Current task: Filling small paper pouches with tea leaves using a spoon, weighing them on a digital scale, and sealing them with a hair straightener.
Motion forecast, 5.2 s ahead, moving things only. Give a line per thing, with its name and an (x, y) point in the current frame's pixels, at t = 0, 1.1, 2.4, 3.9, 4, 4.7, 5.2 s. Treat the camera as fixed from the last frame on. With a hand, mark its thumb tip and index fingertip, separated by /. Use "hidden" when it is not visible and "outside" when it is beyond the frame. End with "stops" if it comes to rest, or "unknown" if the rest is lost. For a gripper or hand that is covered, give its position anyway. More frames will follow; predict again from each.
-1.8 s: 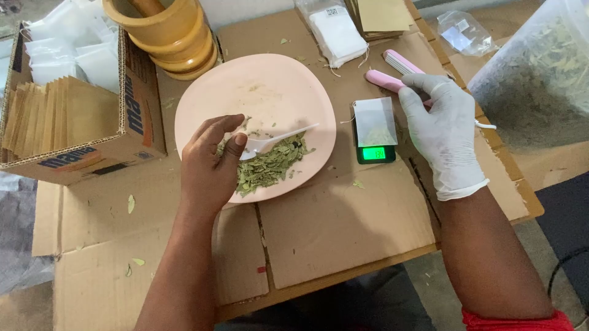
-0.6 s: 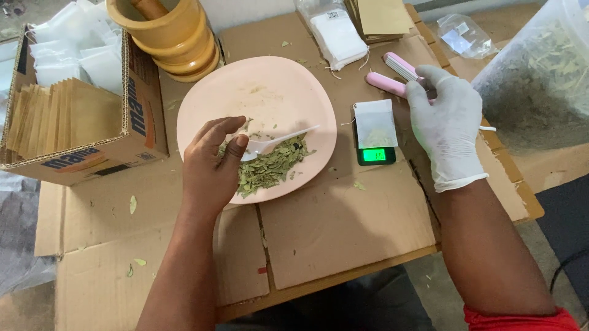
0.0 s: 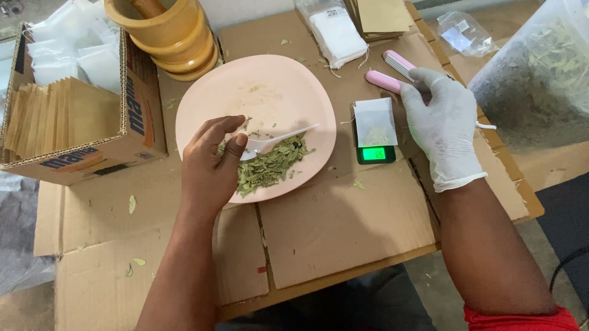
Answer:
white paper tea pouch: (375, 122) (352, 100) (201, 118) stops
white plastic spoon: (271, 143) (271, 143) (263, 145) (256, 149) (257, 149) (265, 138) (253, 148)
left hand: (242, 132)/(242, 120) (264, 144)/(259, 124) (182, 122)/(183, 122) stops
right hand: (408, 85)/(410, 75) (373, 92)/(377, 63) (277, 142)/(279, 137) (270, 138)/(278, 141) (272, 140)/(281, 140) (278, 127)/(275, 130) (268, 141)/(266, 138)

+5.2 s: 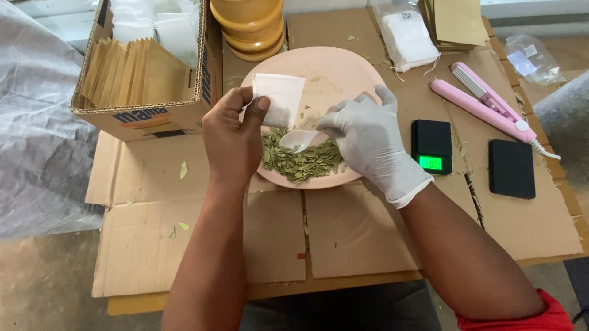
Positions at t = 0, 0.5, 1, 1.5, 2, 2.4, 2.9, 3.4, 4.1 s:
white paper tea pouch: (279, 99) (277, 102) (305, 125) (308, 124) (308, 124) (308, 123) (308, 123) (297, 113) (313, 111)
white plastic spoon: (311, 136) (323, 121) (348, 86) (344, 90) (341, 90) (342, 89) (341, 91) (346, 105) (319, 131)
left hand: (262, 97)/(263, 100) (261, 97)/(264, 101) (287, 124)/(286, 132) (290, 123)/(290, 128) (290, 120)/(290, 129) (290, 122)/(291, 127) (290, 121)/(288, 130) (280, 111)/(282, 109) (304, 111)/(305, 104)
right hand: (324, 133)/(322, 129) (342, 119)/(335, 118) (370, 87)/(363, 78) (372, 88)/(357, 82) (363, 87)/(352, 82) (364, 87)/(355, 85) (355, 95)/(353, 88) (365, 106)/(357, 104) (316, 109)/(323, 97)

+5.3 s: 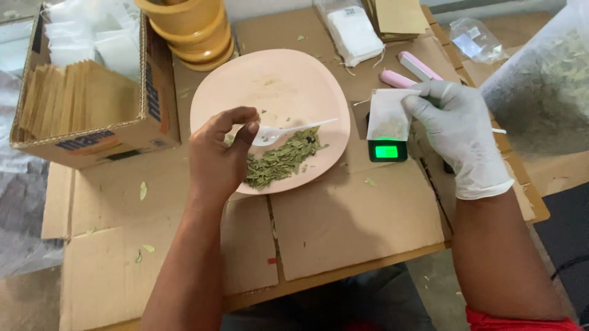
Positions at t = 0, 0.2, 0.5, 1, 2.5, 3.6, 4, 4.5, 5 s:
right hand: (403, 97)/(407, 117) (405, 100)/(403, 113) (408, 105)/(399, 99) (392, 106)/(399, 85) (422, 90)/(401, 63) (427, 92)/(397, 72) (423, 90)/(403, 71) (392, 93)/(399, 73) (410, 89)/(399, 58)

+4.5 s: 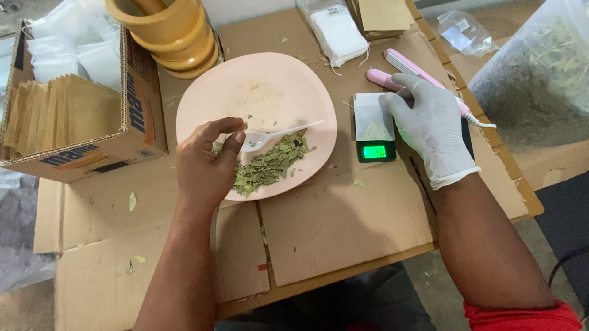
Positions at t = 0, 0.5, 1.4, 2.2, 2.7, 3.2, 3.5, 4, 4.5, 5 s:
white paper tea pouch: (374, 117) (369, 110) (214, 116) (226, 123) (243, 132) (237, 129) (241, 124) (240, 120) stops
white plastic spoon: (273, 135) (273, 135) (261, 136) (273, 86) (264, 112) stops
left hand: (240, 131)/(239, 120) (242, 133)/(242, 125) (205, 121)/(204, 119) (211, 130)/(196, 150) (223, 134)/(230, 129) (221, 149)/(225, 105) (229, 136)/(222, 105) (222, 129)/(217, 107) stops
right hand: (376, 92)/(383, 72) (392, 88)/(380, 57) (271, 130)/(266, 118) (300, 84)/(295, 91) (301, 101)/(274, 112) (280, 107)/(266, 110) (277, 114)/(266, 114) stops

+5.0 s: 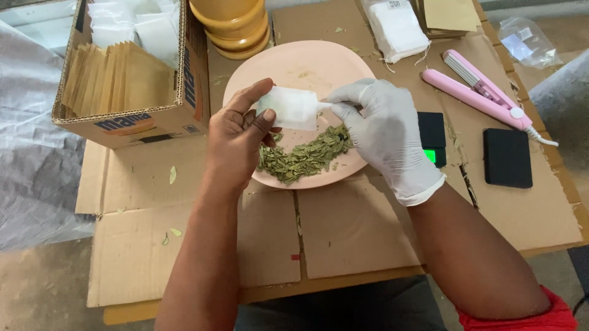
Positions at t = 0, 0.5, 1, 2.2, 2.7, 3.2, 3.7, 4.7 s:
white paper tea pouch: (289, 108) (288, 105) (276, 94) (284, 92) (305, 113) (319, 111) (444, 111) (434, 119)
white plastic spoon: (323, 106) (328, 99) (337, 89) (317, 126) stops
left hand: (271, 116)/(266, 91) (272, 117)/(268, 93) (256, 109)/(248, 85) (276, 111)/(271, 95) (299, 116)/(306, 103) (291, 115)/(297, 115) (308, 122)/(306, 115) (308, 124)/(307, 117)
right hand: (332, 103)/(324, 103) (343, 102)/(337, 98) (353, 92)/(348, 88) (319, 105)/(321, 83) (310, 101)/(310, 95) (332, 97)/(330, 89) (456, 95)/(444, 104) (451, 103)/(448, 100)

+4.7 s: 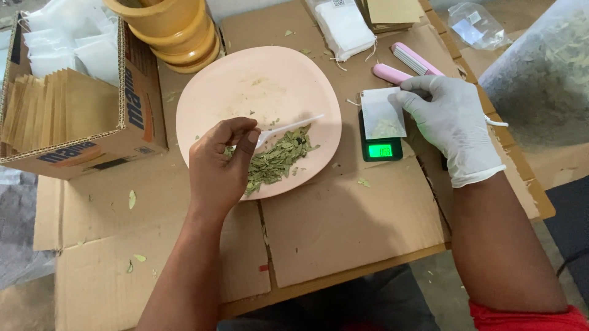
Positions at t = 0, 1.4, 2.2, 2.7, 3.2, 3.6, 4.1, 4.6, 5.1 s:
white paper tea pouch: (383, 113) (383, 113) (383, 113) (383, 113) (381, 112) (323, 123) (296, 135) (277, 134) (288, 134)
left hand: (254, 134)/(254, 127) (256, 134)/(255, 127) (257, 135)/(256, 128) (258, 134)/(257, 129) (258, 136)/(259, 130) (298, 147)/(274, 110) (283, 139)/(273, 131) (265, 136)/(257, 131) (268, 146)/(279, 124)
right hand: (397, 96)/(395, 93) (415, 79)/(403, 91) (414, 80)/(404, 90) (414, 81)/(401, 94) (408, 93)/(391, 54) (340, 111)/(344, 85) (307, 133)/(312, 107) (348, 110)/(343, 83) (309, 134)/(298, 133)

